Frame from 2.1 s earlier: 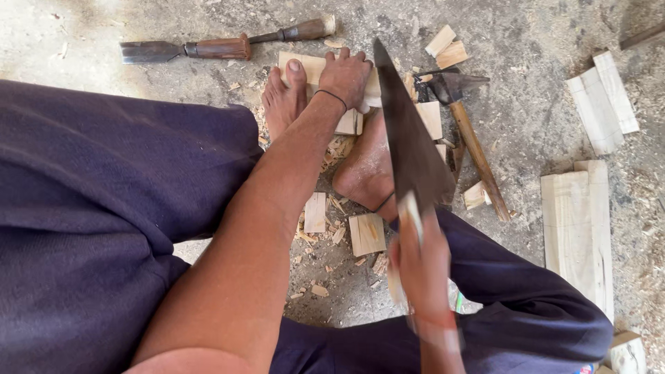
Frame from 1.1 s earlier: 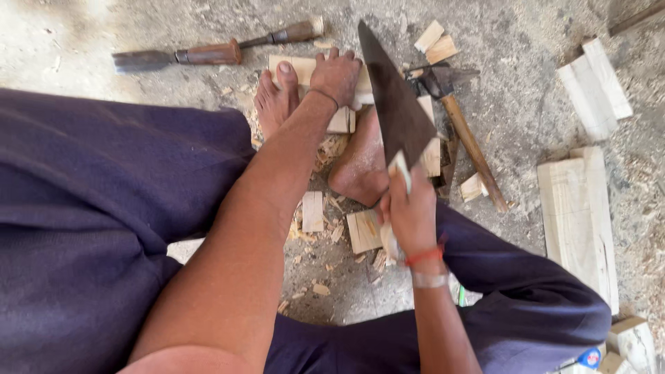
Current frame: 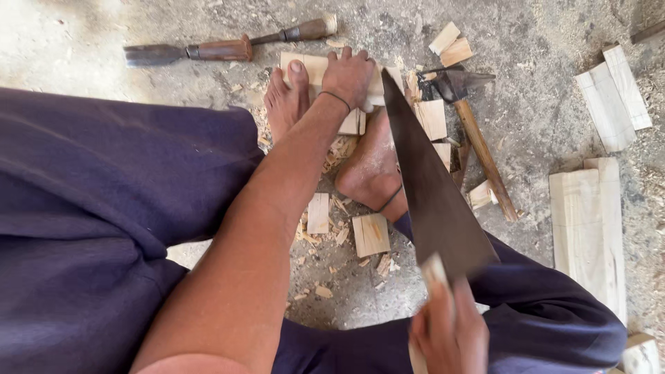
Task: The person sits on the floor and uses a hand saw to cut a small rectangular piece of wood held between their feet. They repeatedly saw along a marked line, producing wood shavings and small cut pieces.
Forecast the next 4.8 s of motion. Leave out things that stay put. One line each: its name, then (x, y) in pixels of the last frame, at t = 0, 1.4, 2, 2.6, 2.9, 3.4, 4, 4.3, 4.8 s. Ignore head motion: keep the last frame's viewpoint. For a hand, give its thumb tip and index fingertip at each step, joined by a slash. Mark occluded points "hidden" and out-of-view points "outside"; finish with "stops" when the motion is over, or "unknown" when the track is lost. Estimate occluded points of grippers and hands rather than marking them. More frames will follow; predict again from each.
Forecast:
hand saw with white handle: (442, 223) (419, 162) (414, 155) (423, 173) (455, 265) (445, 224) (464, 228) (513, 215) (505, 193)
left hand: (365, 114)/(365, 68) (364, 111)/(365, 68) (364, 111)/(366, 70) (364, 111)/(365, 70) (364, 116)/(366, 72) (322, 123)/(329, 86) (334, 103)/(349, 58) (333, 101)/(340, 57) (343, 109)/(360, 56)
right hand: (432, 276)/(429, 277) (416, 211)/(409, 211) (408, 200)/(403, 208) (415, 234)/(408, 232) (449, 316)/(449, 301) (438, 301)/(422, 309) (458, 296)/(435, 285) (504, 281)/(473, 262) (499, 265)/(466, 244)

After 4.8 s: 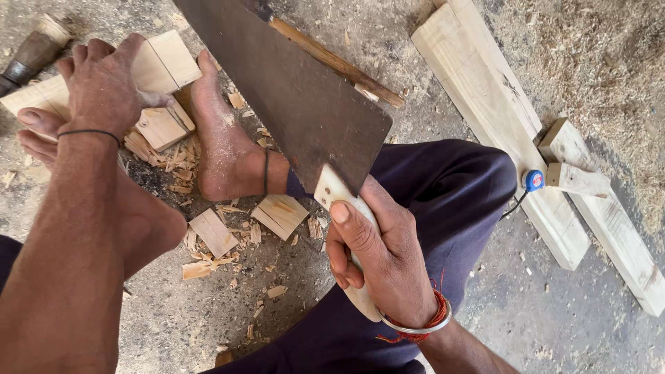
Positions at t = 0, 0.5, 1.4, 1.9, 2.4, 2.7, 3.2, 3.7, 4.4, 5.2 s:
hand saw with white handle: (310, 119) (293, 127) (284, 140) (280, 142) (279, 144) (277, 144) (274, 143) (274, 145) stops
left hand: (170, 106)/(135, 39) (176, 105)/(141, 38) (179, 105)/(145, 38) (182, 105)/(147, 37) (182, 104)/(146, 39) (182, 102)/(149, 41) (182, 101)/(151, 44) (184, 103)/(151, 52) stops
right hand: (341, 199)/(317, 189) (328, 204)/(307, 200) (322, 212)/(307, 221) (318, 213)/(299, 209) (316, 215)/(299, 217) (317, 214)/(300, 219) (313, 214)/(296, 212) (313, 215)/(298, 221) (315, 216)/(306, 232) (314, 217)/(305, 235)

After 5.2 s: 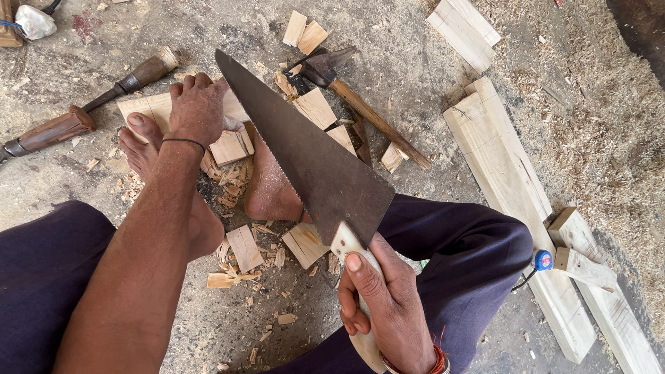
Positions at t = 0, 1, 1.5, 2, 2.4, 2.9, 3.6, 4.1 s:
hand saw with white handle: (331, 187) (327, 187) (327, 184) (331, 185) (335, 185) (324, 178) stops
left hand: (242, 130)/(224, 90) (237, 129)/(222, 95) (242, 131)/(222, 94) (243, 126)/(222, 86) (247, 129)/(226, 90) (249, 126)/(224, 87) (251, 125)/(225, 85) (229, 93)/(221, 86)
right hand: (357, 250)/(342, 266) (353, 251)/(333, 243) (351, 248)/(332, 238) (355, 253)/(338, 242) (361, 246)/(340, 244) (350, 243)/(330, 240) (349, 241)/(333, 250) (351, 243)/(331, 239)

